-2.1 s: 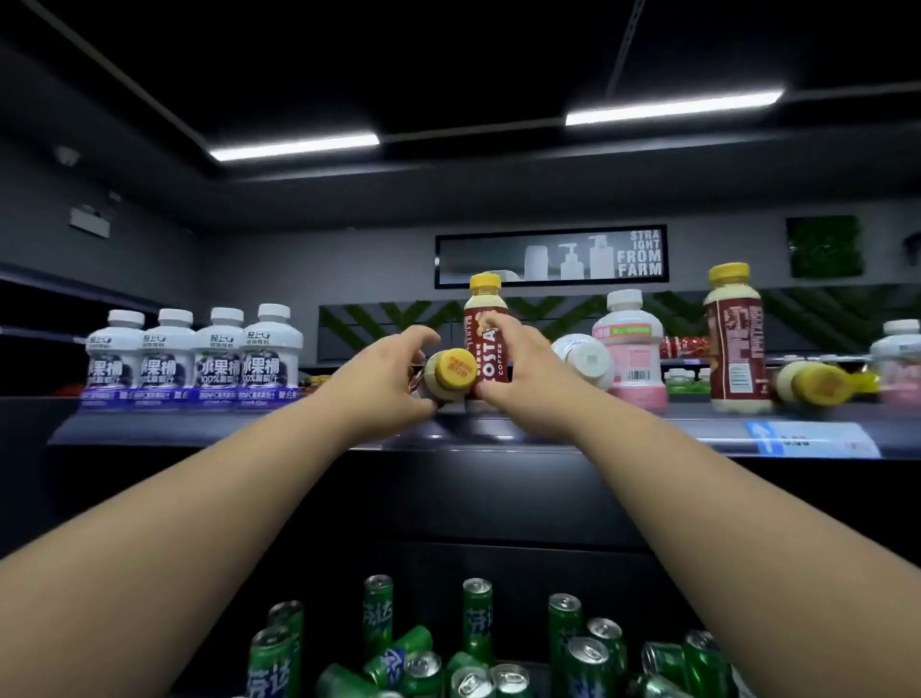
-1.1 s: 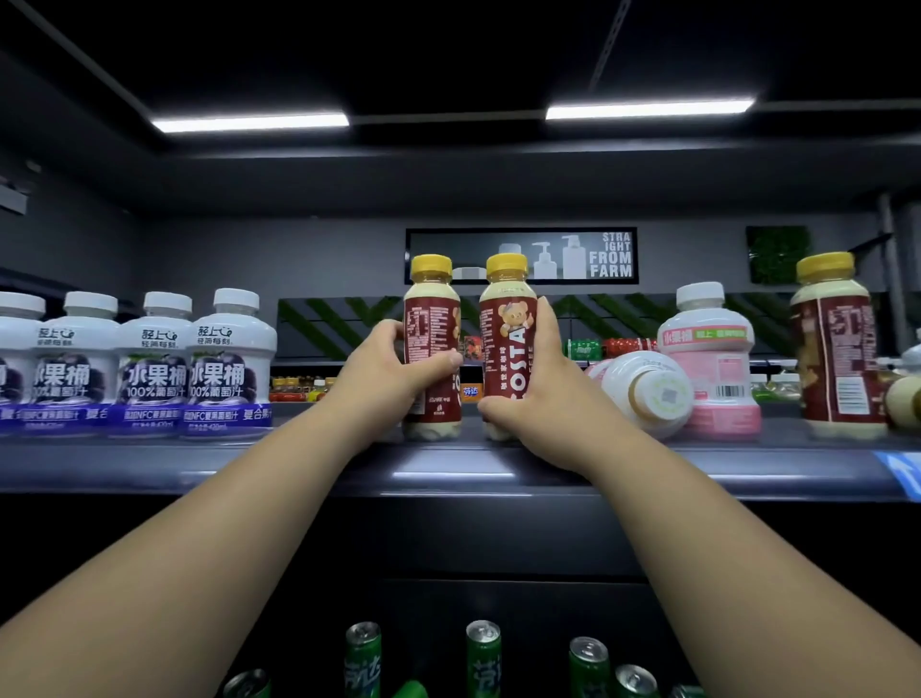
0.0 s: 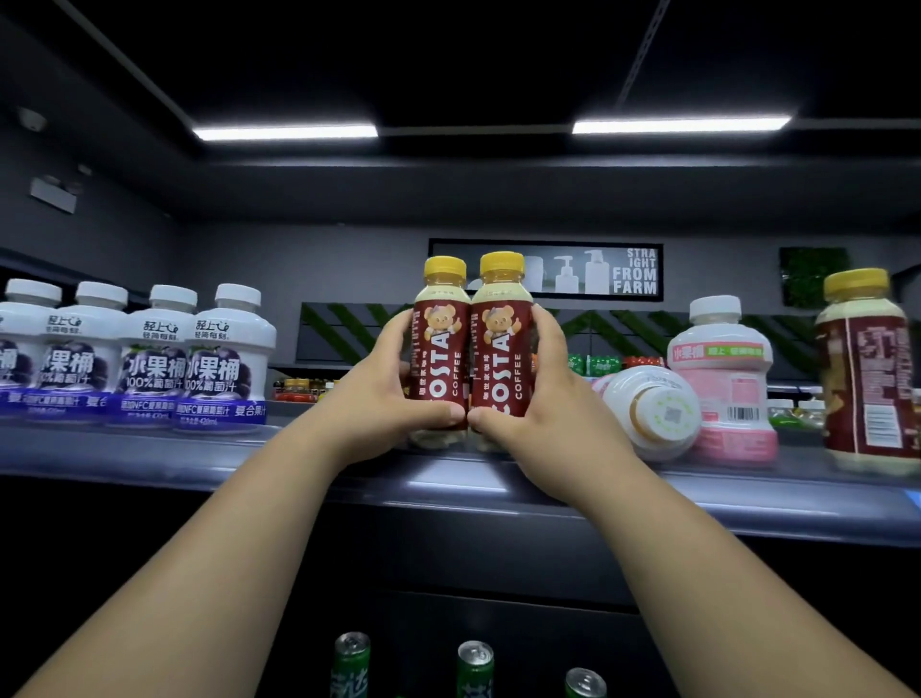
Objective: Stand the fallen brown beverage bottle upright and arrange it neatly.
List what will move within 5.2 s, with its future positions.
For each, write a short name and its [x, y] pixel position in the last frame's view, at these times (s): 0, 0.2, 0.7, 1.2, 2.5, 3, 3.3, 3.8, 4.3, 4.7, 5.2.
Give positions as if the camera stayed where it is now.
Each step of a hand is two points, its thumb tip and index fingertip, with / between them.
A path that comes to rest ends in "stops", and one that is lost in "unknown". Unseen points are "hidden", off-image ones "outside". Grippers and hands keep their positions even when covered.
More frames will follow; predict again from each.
brown Costa coffee bottle with yellow cap: [440, 351] [436, 345] [425, 298] outside outside outside outside outside outside outside outside
brown Costa coffee bottle with yellow cap: [501, 350] [505, 336] [554, 310] outside outside outside outside outside outside stops
left hand: [461, 413]/[428, 307] [459, 408]/[417, 289] [460, 367]/[406, 249] outside/[874, 250] outside outside outside outside outside outside outside
right hand: [470, 411]/[533, 295] [474, 399]/[544, 279] [508, 397]/[604, 262] outside outside outside outside outside outside outside outside

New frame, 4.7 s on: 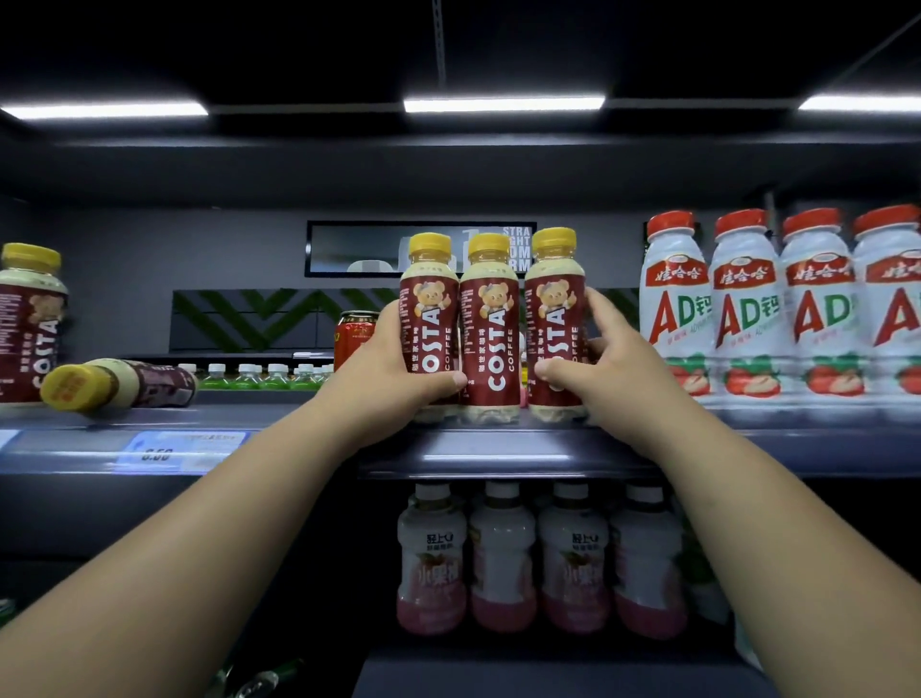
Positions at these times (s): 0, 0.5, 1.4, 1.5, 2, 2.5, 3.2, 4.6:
brown Costa coffee bottle with yellow cap: [119, 386] [119, 386] [119, 386] [119, 386] [122, 383] [163, 320] [176, 330] [153, 329]
left hand: [468, 375]/[422, 302] [468, 388]/[411, 299] [50, 392]/[44, 323] outside outside [29, 379]/outside [63, 377]/[23, 321] [47, 376]/[48, 340]
right hand: [536, 361]/[566, 286] [518, 385]/[571, 293] [118, 409]/[145, 323] [74, 415]/[102, 333] [50, 406]/[91, 356] [70, 232]/[94, 219] [95, 375]/[163, 344] [66, 385]/[155, 336]

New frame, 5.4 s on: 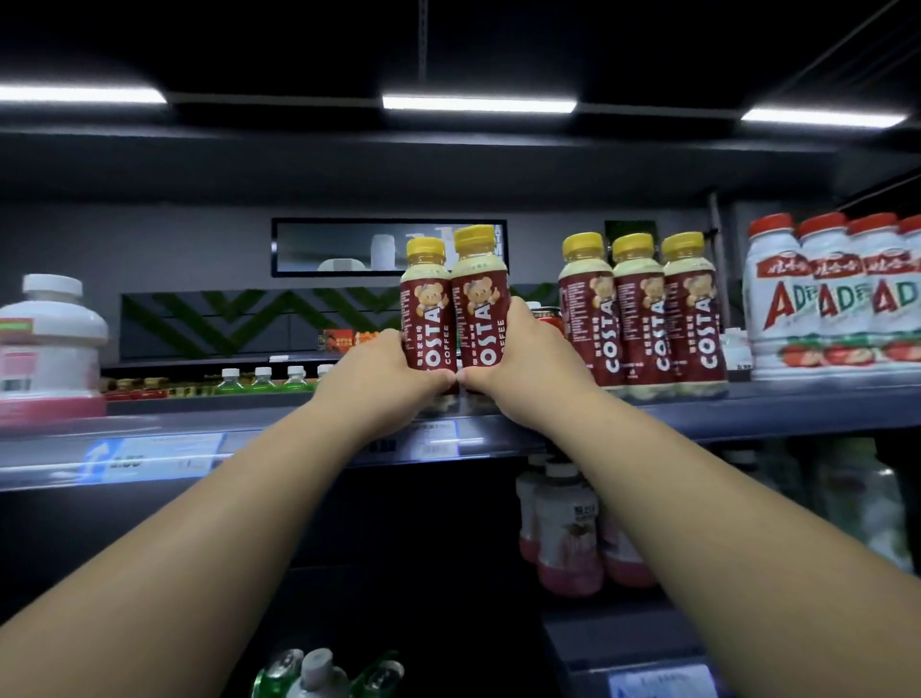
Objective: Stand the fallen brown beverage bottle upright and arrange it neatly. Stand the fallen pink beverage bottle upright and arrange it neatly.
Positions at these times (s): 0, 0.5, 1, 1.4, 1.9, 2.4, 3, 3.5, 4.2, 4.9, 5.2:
brown Costa coffee bottle with yellow cap: [427, 324] [453, 323] [453, 323] [476, 322] stops
brown Costa coffee bottle with yellow cap: [481, 317] [505, 316] [529, 319] [529, 319] [529, 319] [529, 319] [529, 319] [529, 319] [529, 319] hidden hidden
brown Costa coffee bottle with yellow cap: [692, 315] [692, 315] [692, 315] [689, 314] [699, 314] [716, 315] [735, 319] hidden hidden hidden hidden
pink and white peach juice bottle: [48, 350] [48, 350] [48, 350] [48, 350] [48, 350] [48, 350] [48, 350] [48, 350] [48, 350] [54, 352] [67, 351]
left hand: [456, 372]/[431, 369] [487, 364]/[442, 355] [484, 367]/[440, 341] [506, 367]/[463, 350] [509, 368]/[462, 353] [512, 378]/[463, 316] [242, 665]/[247, 545] outside outside outside outside
right hand: [449, 373]/[492, 319] [479, 368]/[546, 276] [552, 366]/[552, 310] [673, 346]/[712, 273] [685, 357]/[720, 271] [688, 358]/[719, 289] [333, 671]/[323, 557] outside outside outside/[7, 291] outside/[33, 291]

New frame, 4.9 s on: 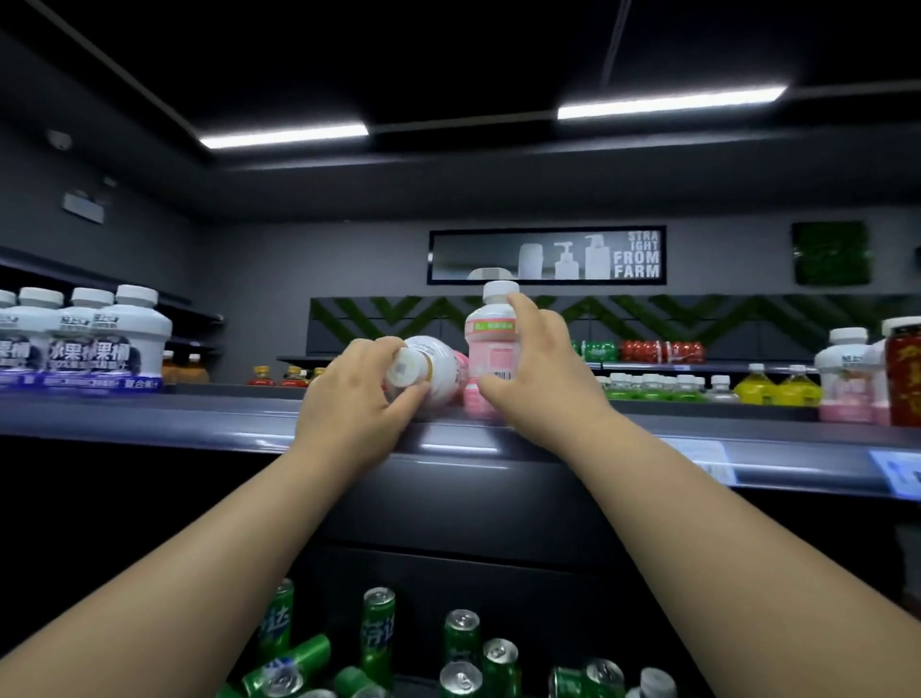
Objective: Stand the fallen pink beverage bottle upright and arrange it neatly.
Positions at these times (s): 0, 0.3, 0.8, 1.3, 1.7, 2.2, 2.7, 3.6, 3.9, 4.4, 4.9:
pink and white peach juice bottle: [427, 371] [401, 341] [419, 349] [412, 347] [414, 348] [417, 347] [415, 348] [402, 325] [405, 327] [457, 468] outside
pink and white peach juice bottle: [498, 348] [499, 348] [506, 350] [508, 348] [498, 348] [497, 346] [498, 347] [494, 323] [509, 332] [560, 457] [614, 659]
left hand: [421, 384]/[404, 357] [395, 283]/[380, 268] [453, 376]/[408, 321] [436, 371]/[390, 338] [435, 373]/[397, 339] [449, 384]/[398, 345] [443, 390]/[405, 339] [435, 376]/[395, 300] [440, 398]/[402, 299] [512, 576]/[435, 461] outside/[455, 660]
right hand: [483, 372]/[505, 295] [480, 374]/[515, 295] [477, 376]/[516, 337] [471, 376]/[547, 330] [463, 392]/[549, 308] [460, 398]/[534, 307] [456, 403]/[526, 306] [446, 381]/[525, 281] [460, 401]/[531, 286] [533, 568]/[566, 471] outside/[626, 668]

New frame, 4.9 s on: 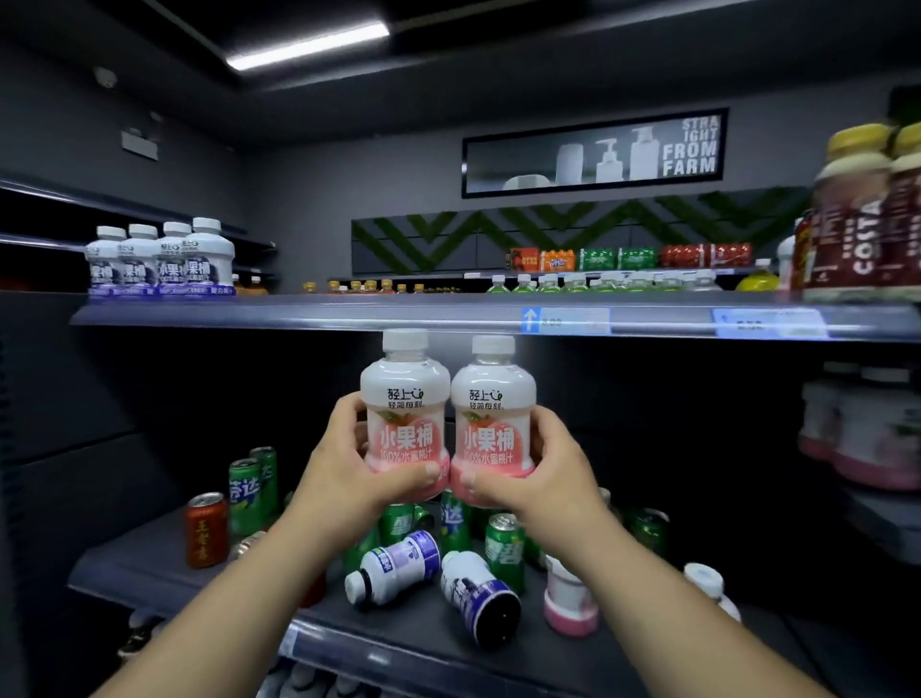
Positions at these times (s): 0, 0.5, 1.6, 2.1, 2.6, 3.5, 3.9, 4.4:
pink and white peach juice bottle: [406, 414] [557, 503] outside outside outside outside outside outside
pink and white peach juice bottle: [492, 420] [670, 521] outside outside outside outside outside outside
left hand: [440, 482]/[397, 411] [603, 616]/[545, 501] outside outside outside outside outside outside
right hand: [462, 491]/[497, 424] [640, 625]/[684, 515] outside outside outside outside outside outside

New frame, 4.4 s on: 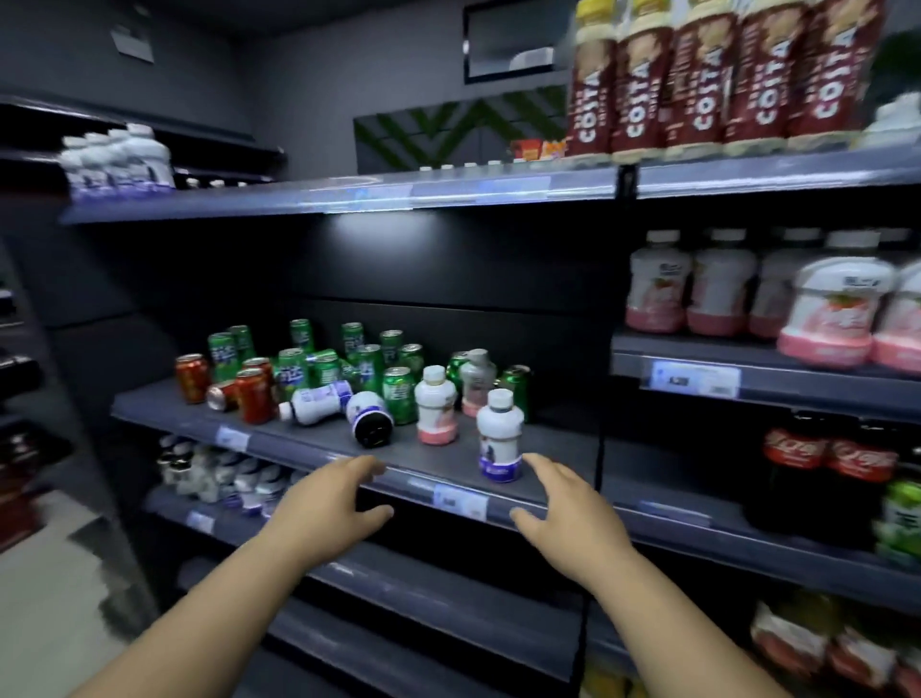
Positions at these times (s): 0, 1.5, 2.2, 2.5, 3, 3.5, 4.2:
pink and white peach juice bottle: [435, 406] [434, 402] [421, 397] [433, 405] [444, 418] [441, 354] [562, 281]
pink and white peach juice bottle: [478, 381] [477, 381] [475, 403] [485, 418] [498, 431] [504, 371] [649, 294]
left hand: [394, 510]/[387, 470] [440, 403]/[434, 370] [419, 399]/[425, 368] [430, 405]/[438, 373] [454, 429]/[444, 390] [448, 370]/[443, 327] [573, 293]/[565, 248]
right hand: [513, 502]/[525, 446] [457, 389]/[476, 365] [448, 387]/[469, 370] [457, 402]/[473, 381] [478, 435]/[490, 392] [471, 368]/[505, 332] [612, 286]/[668, 247]

